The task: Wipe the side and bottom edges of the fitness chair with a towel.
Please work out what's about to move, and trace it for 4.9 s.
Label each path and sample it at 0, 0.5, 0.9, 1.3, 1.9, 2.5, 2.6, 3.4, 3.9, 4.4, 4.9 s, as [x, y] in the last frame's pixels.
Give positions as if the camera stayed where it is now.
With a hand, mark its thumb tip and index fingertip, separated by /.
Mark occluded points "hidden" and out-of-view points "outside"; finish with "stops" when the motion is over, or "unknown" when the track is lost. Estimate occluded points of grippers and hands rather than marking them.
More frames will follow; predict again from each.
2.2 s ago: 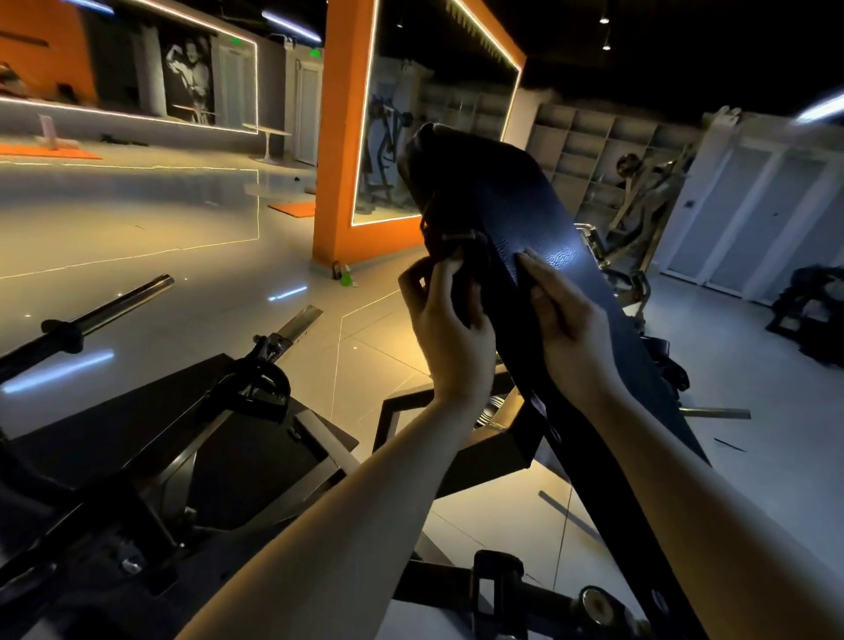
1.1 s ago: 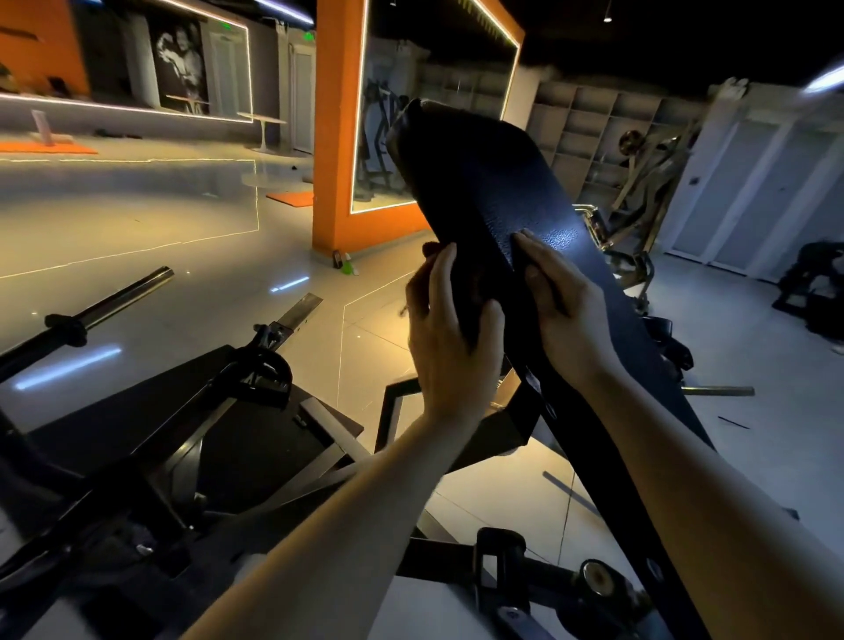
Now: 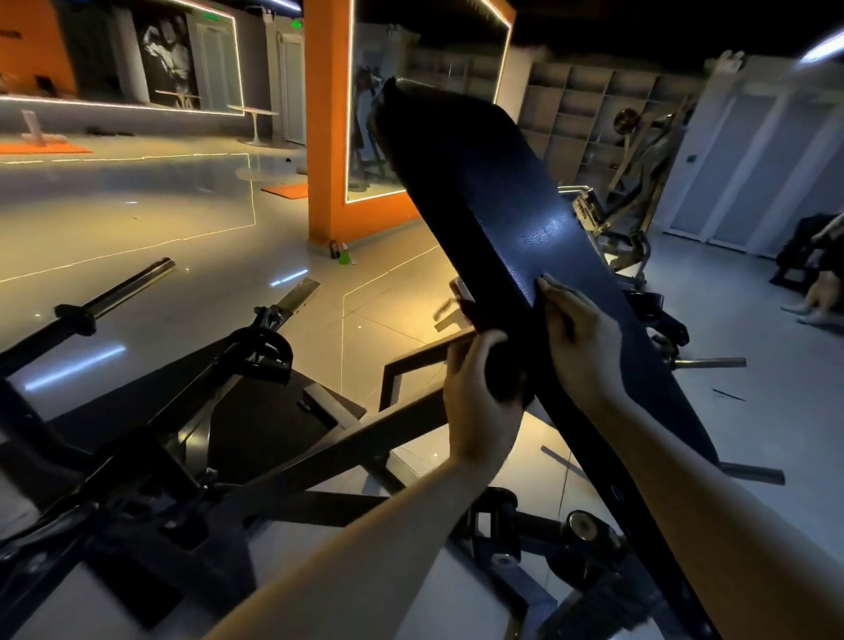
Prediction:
dark red towel: [498, 354] [513, 377] [511, 355] [495, 298] [509, 322] [524, 366] [531, 404] [506, 337] [518, 367] [540, 411] [560, 455]
left hand: [519, 372]/[501, 334] [543, 393]/[515, 362] [538, 367]/[515, 333] [517, 308]/[486, 279] [531, 338]/[515, 311] [545, 377]/[526, 350] [546, 422]/[525, 390] [532, 355]/[507, 326] [543, 381]/[516, 350] [571, 440]/[552, 410] [588, 483]/[576, 453]
right hand: [546, 304]/[541, 279] [550, 309]/[542, 284] [552, 309]/[544, 284] [551, 311]/[545, 284] [578, 364]/[570, 330] [585, 370]/[577, 335] [581, 372]/[577, 335] [614, 421]/[612, 385] [638, 466]/[627, 429] [639, 478]/[631, 429] [675, 516]/[656, 476]

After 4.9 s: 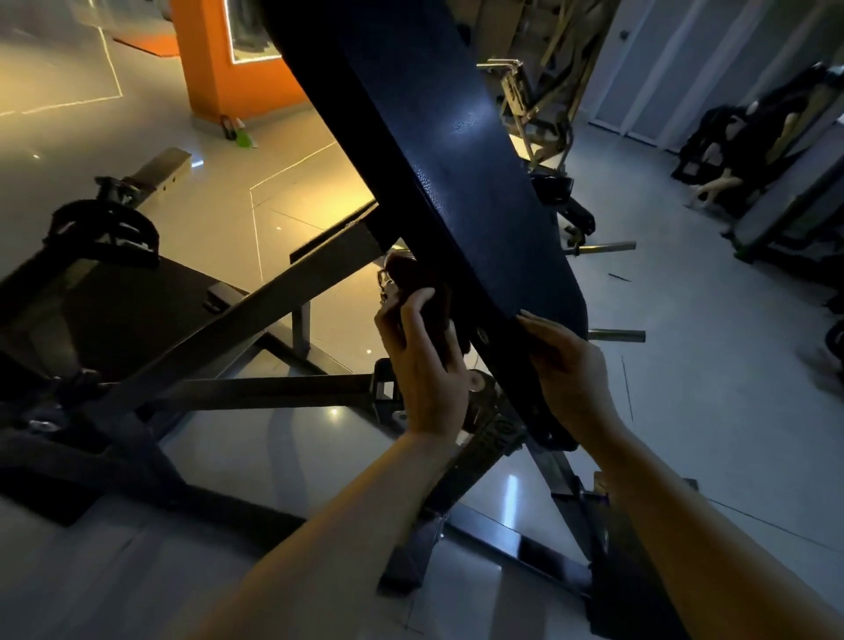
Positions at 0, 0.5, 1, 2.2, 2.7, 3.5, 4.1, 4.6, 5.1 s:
dark red towel: [425, 297] [451, 328] [465, 326] [502, 392] [512, 414] [530, 403] [529, 414] [538, 419] [540, 417]
left hand: [451, 322]/[437, 292] [476, 343]/[459, 315] [483, 342]/[472, 319] [509, 388]/[494, 372] [518, 415]/[508, 397] [542, 406]/[537, 391] [548, 418]/[536, 404] [555, 420]/[541, 406] [554, 421]/[546, 407]
right hand: [530, 347]/[519, 315] [535, 370]/[522, 331] [533, 371]/[524, 328] [535, 378]/[520, 337] [563, 409]/[550, 377] [577, 441]/[567, 403] [582, 452]/[568, 408] [590, 454]/[568, 408] [593, 454]/[570, 411]

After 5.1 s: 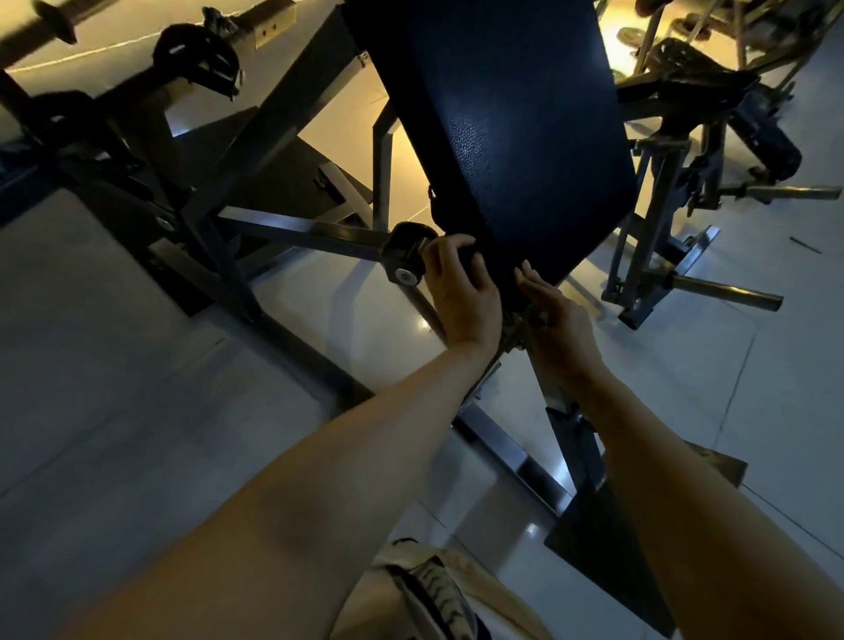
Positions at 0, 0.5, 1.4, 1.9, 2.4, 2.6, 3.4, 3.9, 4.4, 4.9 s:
dark red towel: [462, 248] [463, 258] [446, 246] [446, 217] [463, 240] [507, 325] [554, 341] [562, 311] [544, 321] [530, 338]
left hand: [476, 257]/[473, 240] [475, 264]/[474, 249] [460, 265]/[444, 236] [463, 230]/[449, 208] [473, 252]/[460, 228] [509, 322]/[501, 299] [527, 344]/[512, 320] [530, 345]/[504, 302] [520, 347]/[505, 305] [537, 342]/[514, 305]
right hand: [532, 321]/[520, 268] [538, 322]/[523, 269] [532, 324]/[517, 270] [538, 321]/[521, 269] [534, 328]/[521, 271] [534, 329]/[518, 272] [549, 356]/[566, 321] [558, 319]/[575, 291] [546, 328]/[555, 299] [532, 349]/[534, 319]

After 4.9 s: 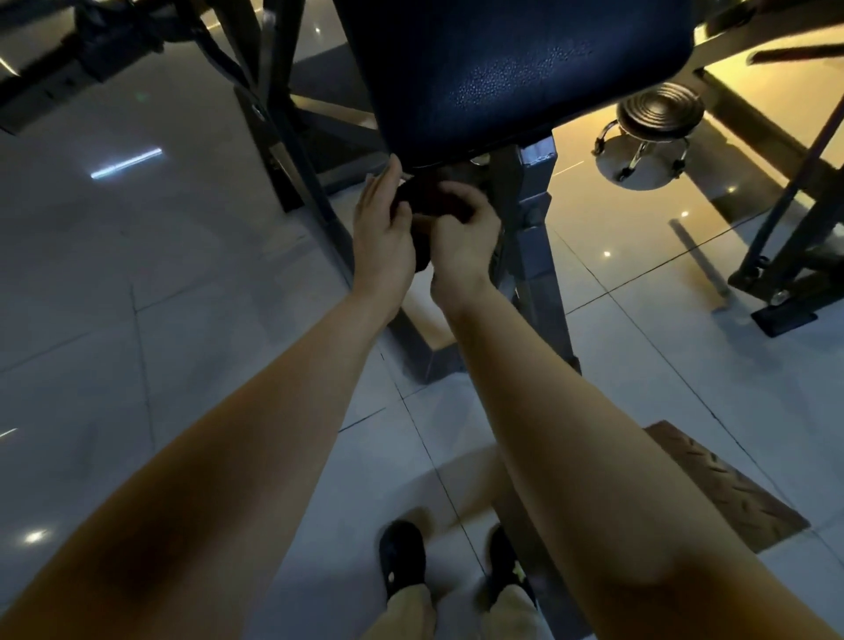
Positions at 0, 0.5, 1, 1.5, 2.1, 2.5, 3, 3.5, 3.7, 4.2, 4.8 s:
dark red towel: [429, 211] [484, 179] [461, 188] [526, 170] [585, 143] [599, 131] [652, 107] [631, 105] [644, 97] [620, 120] [594, 331]
left hand: [408, 203]/[406, 160] [399, 205]/[395, 167] [416, 218]/[395, 172] [487, 217]/[505, 166] [527, 196]/[543, 144] [534, 188]/[568, 124] [528, 205]/[567, 131] [534, 208]/[570, 133] [533, 210]/[568, 135] [535, 214]/[558, 145] [588, 316]/[588, 295]
right hand: [425, 223]/[443, 190] [452, 197]/[482, 163] [443, 198]/[471, 173] [516, 182]/[544, 153] [566, 176]/[569, 144] [598, 154]/[606, 124] [648, 125]/[670, 99] [604, 128]/[620, 105] [629, 119]/[634, 106] [613, 128]/[624, 106] [596, 356]/[588, 296]

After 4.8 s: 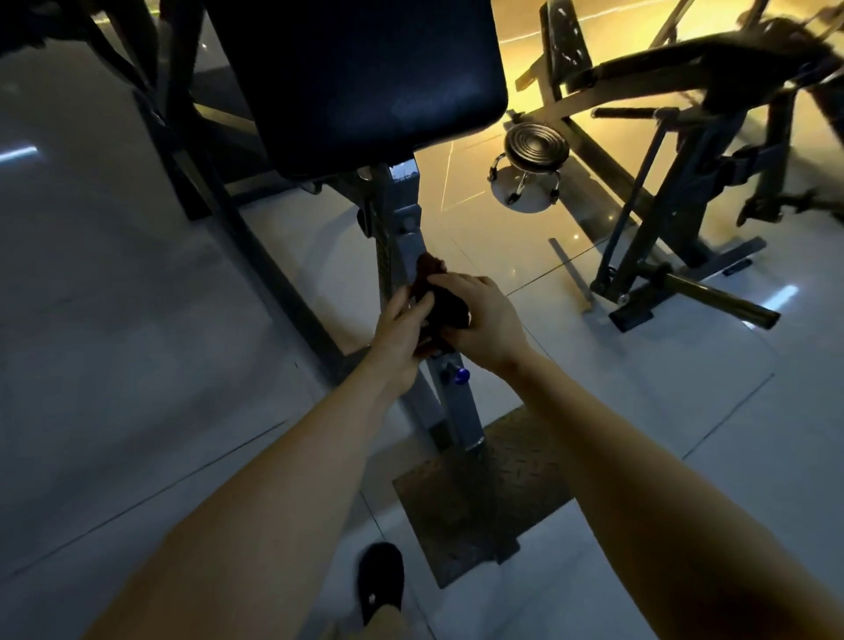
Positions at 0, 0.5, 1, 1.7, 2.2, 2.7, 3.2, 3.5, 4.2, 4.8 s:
dark red towel: [437, 306] [573, 306] [644, 281] [551, 139] [512, 55] [517, 111] [504, 60] [496, 41] [495, 2] [493, 52]
left hand: [431, 295]/[434, 279] [569, 310]/[566, 285] [654, 281]/[615, 271] [547, 142]/[520, 144] [515, 119]/[485, 89] [515, 120]/[486, 84] [517, 109]/[492, 78] [505, 73]/[479, 31] [496, 93]/[478, 33] [498, 96]/[478, 35]
right hand: [435, 324]/[431, 279] [580, 341]/[579, 284] [742, 265]/[723, 239] [581, 146]/[547, 106] [521, 80]/[507, 50] [526, 129]/[514, 109] [509, 67]/[499, 43] [500, 54]/[491, 33] [498, 15]/outside [499, 55]/[485, 35]

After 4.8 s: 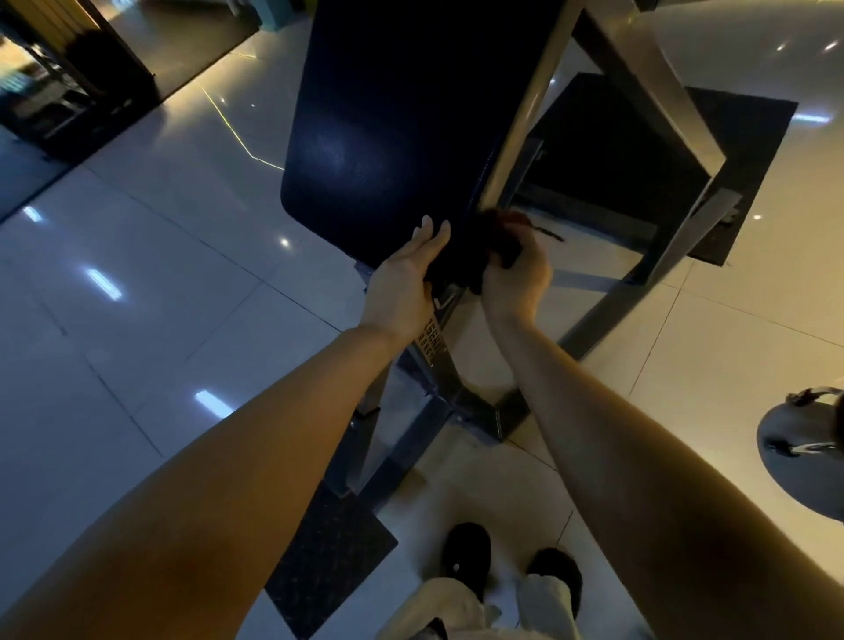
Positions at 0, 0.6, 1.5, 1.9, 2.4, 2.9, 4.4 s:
dark red towel: [493, 241] [510, 187] [497, 235] [521, 180] [561, 85] [551, 102] [561, 83]
left hand: [424, 281]/[440, 215] [420, 284]/[438, 215] [434, 282]/[442, 214] [427, 283]/[441, 213] [462, 184]/[462, 126] [475, 159]/[489, 85] [476, 163]/[488, 89]
right hand: [496, 249]/[503, 221] [502, 205]/[510, 176] [489, 257]/[492, 232] [513, 199]/[521, 169] [543, 108]/[552, 71] [534, 113]/[546, 82] [541, 106]/[561, 57]

